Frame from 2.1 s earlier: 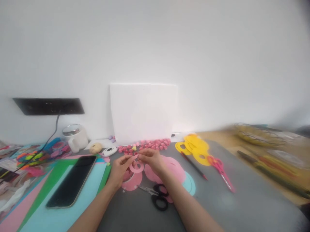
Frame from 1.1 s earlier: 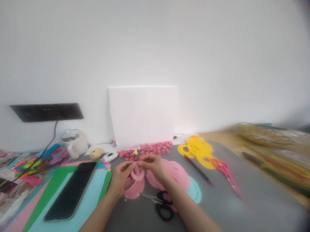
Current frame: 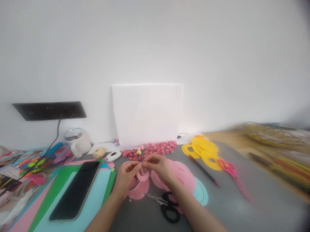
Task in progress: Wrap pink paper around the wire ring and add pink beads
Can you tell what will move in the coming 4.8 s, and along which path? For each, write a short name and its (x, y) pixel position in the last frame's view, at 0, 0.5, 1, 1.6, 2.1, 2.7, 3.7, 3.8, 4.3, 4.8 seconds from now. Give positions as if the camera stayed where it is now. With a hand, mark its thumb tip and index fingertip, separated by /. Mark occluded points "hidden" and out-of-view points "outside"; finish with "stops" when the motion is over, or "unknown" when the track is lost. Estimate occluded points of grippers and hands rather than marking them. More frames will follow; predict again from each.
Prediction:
pink paper spiral strip: (142, 171) (143, 169) (142, 169) (143, 169) (142, 168) (143, 169) (142, 167) (142, 167) (141, 167) (140, 164)
left hand: (143, 164)/(142, 170) (142, 163)/(142, 166) (141, 163)/(141, 166) (142, 164)/(142, 168) (141, 162)/(141, 166) (143, 164)/(143, 168) (142, 164)/(142, 167) (142, 163)/(142, 166) (142, 162)/(142, 162) (140, 161)/(140, 162)

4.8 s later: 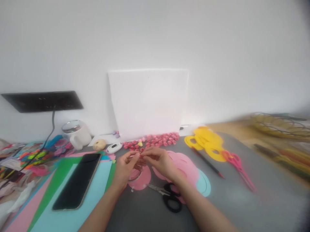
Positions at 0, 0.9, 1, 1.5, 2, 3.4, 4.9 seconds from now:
pink paper spiral strip: (141, 157) (143, 157) (143, 156) (143, 155) (143, 156) (143, 157) (134, 150)
left hand: (141, 154)/(141, 154) (142, 156)/(141, 155) (141, 156)/(140, 155) (143, 156)/(142, 155) (144, 158)/(142, 156) (144, 158)/(143, 154) (134, 152)/(136, 147)
right hand: (144, 158)/(141, 157) (144, 156)/(147, 154) (145, 156)/(147, 154) (145, 155)/(143, 155) (146, 157)/(143, 157) (147, 159)/(147, 160) (143, 168)/(139, 166)

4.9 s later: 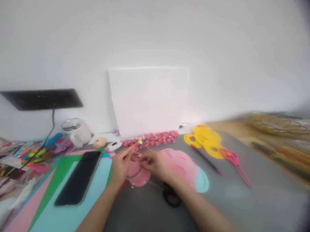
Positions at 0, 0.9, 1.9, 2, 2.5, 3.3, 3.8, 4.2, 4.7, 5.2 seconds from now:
pink paper spiral strip: (134, 148) (135, 148) (125, 146) (125, 147) (125, 147) (127, 146) (128, 147) (132, 148) (136, 150) (140, 152)
thin tape ring: (134, 168) (137, 159) (130, 159) (130, 160) (133, 156) (135, 157) (135, 156) (137, 159) (140, 163) (139, 169)
black-handled scissors: (168, 192) (168, 192) (168, 192) (168, 192) (163, 190) (153, 187) (146, 172) (146, 172) (167, 190) (167, 188)
left hand: (134, 149)/(136, 145) (134, 152)/(137, 145) (126, 150)/(128, 145) (125, 149)/(127, 144) (127, 149)/(129, 144) (128, 149)/(130, 145) (129, 150)/(131, 144) unknown
right hand: (143, 165)/(139, 164) (137, 167)/(141, 160) (134, 163)/(127, 160) (134, 167)/(125, 153) (181, 195)/(172, 192) (153, 194)/(152, 169) (152, 177)/(147, 162) (154, 176)/(146, 165) (182, 191)/(165, 180) (156, 192)/(154, 193)

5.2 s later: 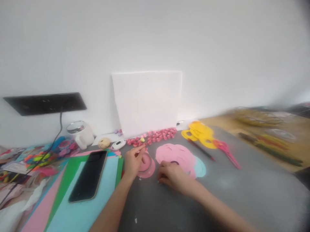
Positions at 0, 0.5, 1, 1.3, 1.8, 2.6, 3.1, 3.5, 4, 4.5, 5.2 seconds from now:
pink paper spiral strip: (145, 147) (152, 152) (155, 152) (155, 152) (151, 147) (145, 145) (146, 144) (147, 147) stops
left hand: (145, 148)/(146, 145) (153, 153)/(156, 151) (154, 153)/(157, 151) (154, 154)/(157, 151) (149, 150)/(151, 146) (144, 147)/(145, 144) (144, 147)/(145, 143) (145, 149)/(148, 145) stops
right hand: (162, 181)/(160, 182) (160, 156)/(160, 161) (159, 155)/(161, 160) (158, 155)/(159, 159) (153, 150)/(154, 146) (147, 146)/(147, 145) (150, 146)/(147, 147) (149, 148)/(145, 149) (150, 150)/(145, 151) stops

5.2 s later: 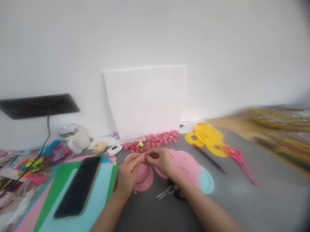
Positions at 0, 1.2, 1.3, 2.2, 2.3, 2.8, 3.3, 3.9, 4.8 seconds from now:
left hand: (141, 160)/(147, 155) (142, 160)/(146, 156) (141, 160)/(146, 157) (141, 159)/(145, 156) (141, 160)/(145, 156) (141, 158)/(144, 156) (138, 156)/(139, 152) (140, 156)/(141, 153) (142, 158)/(141, 155)
right hand: (147, 158)/(143, 159) (147, 161)/(142, 161) (148, 162)/(142, 162) (147, 161)/(143, 161) (149, 161)/(144, 162) (145, 157)/(144, 160) (143, 155)/(142, 153) (145, 157)/(143, 158) (147, 160)/(144, 163)

